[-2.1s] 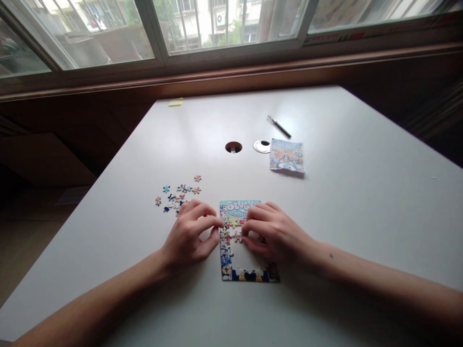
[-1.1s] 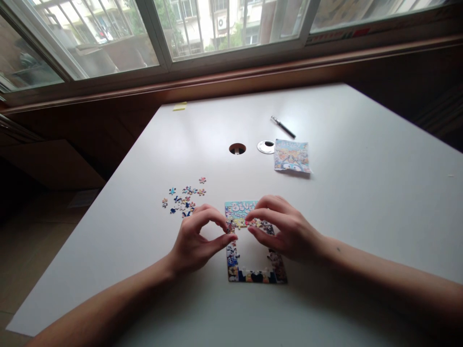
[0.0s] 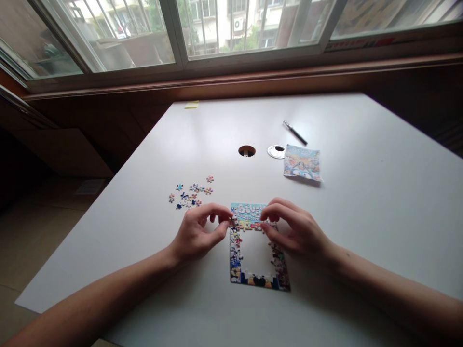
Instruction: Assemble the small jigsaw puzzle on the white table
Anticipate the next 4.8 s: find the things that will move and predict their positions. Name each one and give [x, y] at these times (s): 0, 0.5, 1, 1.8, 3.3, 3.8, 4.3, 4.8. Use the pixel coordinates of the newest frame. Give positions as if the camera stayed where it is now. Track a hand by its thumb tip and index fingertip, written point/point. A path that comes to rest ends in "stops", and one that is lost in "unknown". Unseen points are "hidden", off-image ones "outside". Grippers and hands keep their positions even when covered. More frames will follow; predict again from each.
small pinkish jigsaw piece: [231, 221] [216, 208] [218, 201] [218, 198] [222, 194] stops
left hand: [228, 223]/[233, 217] [211, 206]/[217, 208] [205, 202]/[214, 198] [215, 200]/[217, 198] [190, 198]/[192, 199] [200, 202]/[205, 201] [201, 205]/[205, 205] [202, 207]/[204, 208]
right hand: [265, 225]/[263, 222] [273, 209]/[273, 210] stops

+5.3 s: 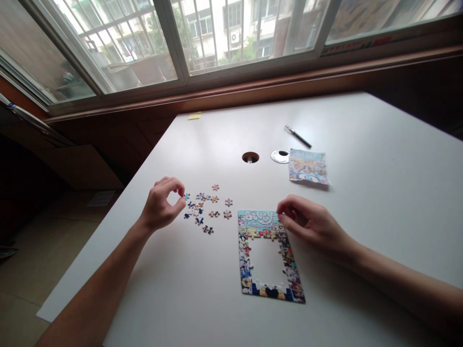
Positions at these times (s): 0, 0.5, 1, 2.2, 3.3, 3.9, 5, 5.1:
small yellow and red jigsaw piece: [200, 205] [200, 205] [200, 205] [200, 203] [256, 256] [256, 253] [254, 240] [254, 240]
left hand: [182, 196]/[181, 198] [177, 201]/[173, 205] [176, 201]/[174, 204] [197, 206]/[206, 203] [254, 260]/[253, 260] [254, 262]/[249, 258] [238, 248]/[245, 245] [238, 248]/[247, 245]
right hand: [281, 216]/[281, 217] [280, 216]/[281, 217] [280, 216]/[281, 216] [281, 216]/[281, 217] [272, 258]/[265, 259] [273, 256]/[265, 255] [267, 238]/[267, 240] [268, 238]/[266, 241]

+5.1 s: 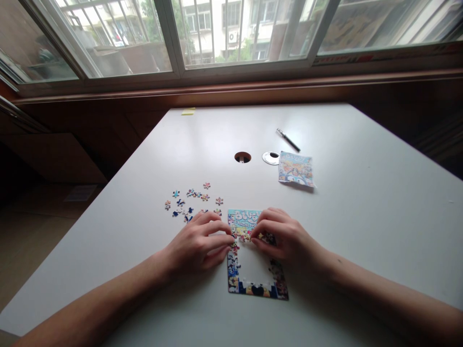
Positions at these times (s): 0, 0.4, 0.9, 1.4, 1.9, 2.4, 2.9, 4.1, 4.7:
left hand: [226, 247]/[236, 244] [228, 248]/[238, 244] [229, 251]/[241, 243] [229, 252]/[241, 244] [230, 252]/[241, 243] [231, 253]/[242, 245] [236, 277]/[246, 232] [237, 281]/[242, 234] [213, 230]/[215, 230]
right hand: [256, 237]/[255, 240] [251, 239]/[250, 242] [250, 240]/[250, 241] [258, 236]/[250, 236] [257, 240]/[248, 243] [258, 242]/[245, 242] [255, 243]/[246, 240] [259, 234]/[251, 232] [275, 209]/[277, 208]

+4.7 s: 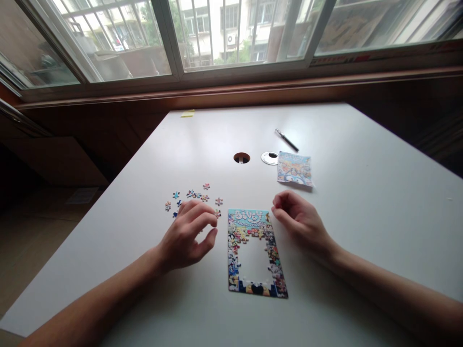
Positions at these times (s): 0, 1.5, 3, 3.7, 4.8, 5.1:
small orange patterned jigsaw piece: [205, 198] [205, 198] [239, 234] [253, 240] stops
left hand: [212, 230]/[215, 230] [179, 200]/[183, 203] [231, 238]/[244, 238] [254, 245]/[256, 239] [247, 253]/[259, 246] [247, 255]/[258, 246]
right hand: [274, 208]/[276, 207] [273, 212]/[276, 212] [269, 217]/[271, 218] [266, 221]/[264, 220] [262, 224]/[262, 222] [261, 225]/[261, 223]

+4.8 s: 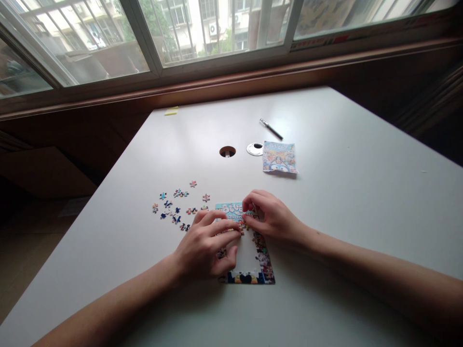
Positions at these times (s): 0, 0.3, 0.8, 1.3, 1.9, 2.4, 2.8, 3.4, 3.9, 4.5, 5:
left hand: [234, 245]/[245, 238] [234, 247]/[244, 237] [221, 235]/[229, 221] [225, 277]/[232, 222] [224, 268]/[232, 220] [158, 195]/[157, 198] [153, 195]/[152, 197] [151, 198]/[149, 201] stops
right hand: [249, 215]/[247, 214] [248, 216]/[247, 215] [252, 212]/[248, 210] [258, 244]/[245, 224] [259, 231]/[247, 219] [261, 204]/[262, 202] stops

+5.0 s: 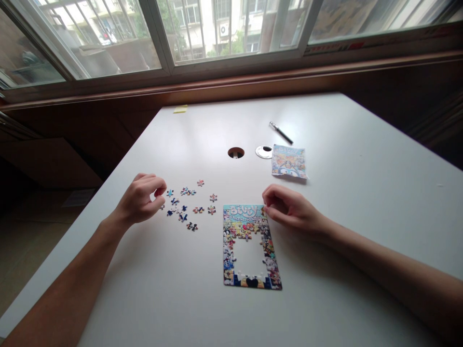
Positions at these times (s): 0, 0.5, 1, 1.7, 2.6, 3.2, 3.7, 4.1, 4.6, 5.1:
small pinkish jigsaw piece: [213, 198] [213, 198] [213, 198] [213, 198] [213, 198] [214, 197] [251, 236] [257, 240] [205, 196] [206, 196]
left hand: [160, 196]/[158, 198] [160, 195]/[157, 198] [160, 195]/[158, 198] [162, 196]/[161, 199] [211, 201]/[215, 203] [212, 199]/[215, 200] [249, 235]/[254, 241] [255, 239]/[260, 243] [204, 198]/[206, 199] [166, 182]/[173, 182]
right hand: [268, 210]/[270, 209] [268, 210]/[270, 208] [268, 210]/[270, 208] [268, 210]/[270, 208] [265, 210]/[268, 210] [268, 210]/[263, 208] stops

